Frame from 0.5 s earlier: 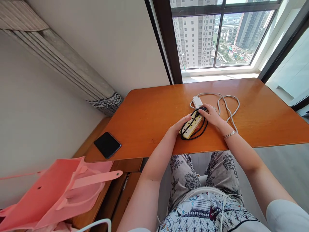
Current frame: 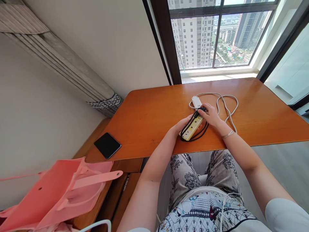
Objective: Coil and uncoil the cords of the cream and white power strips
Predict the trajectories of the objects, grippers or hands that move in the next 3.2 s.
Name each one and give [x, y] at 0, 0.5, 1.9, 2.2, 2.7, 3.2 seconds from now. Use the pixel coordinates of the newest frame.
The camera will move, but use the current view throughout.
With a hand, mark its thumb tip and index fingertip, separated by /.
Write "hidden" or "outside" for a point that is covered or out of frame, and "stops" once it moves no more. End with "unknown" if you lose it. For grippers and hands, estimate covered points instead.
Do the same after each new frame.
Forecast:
cream power strip with black cord: [193, 126] [194, 126] [192, 119] [191, 118] [186, 115] [188, 114]
left hand: [195, 118]/[200, 115] [195, 126]/[200, 116] [188, 118]/[190, 107] [187, 116]/[186, 108] [181, 113]/[178, 111] [183, 112]/[179, 110]
right hand: [197, 110]/[200, 111] [198, 108]/[203, 110] [199, 111]/[198, 108] [197, 112]/[199, 106] [196, 118]/[195, 114] [197, 115]/[198, 112]

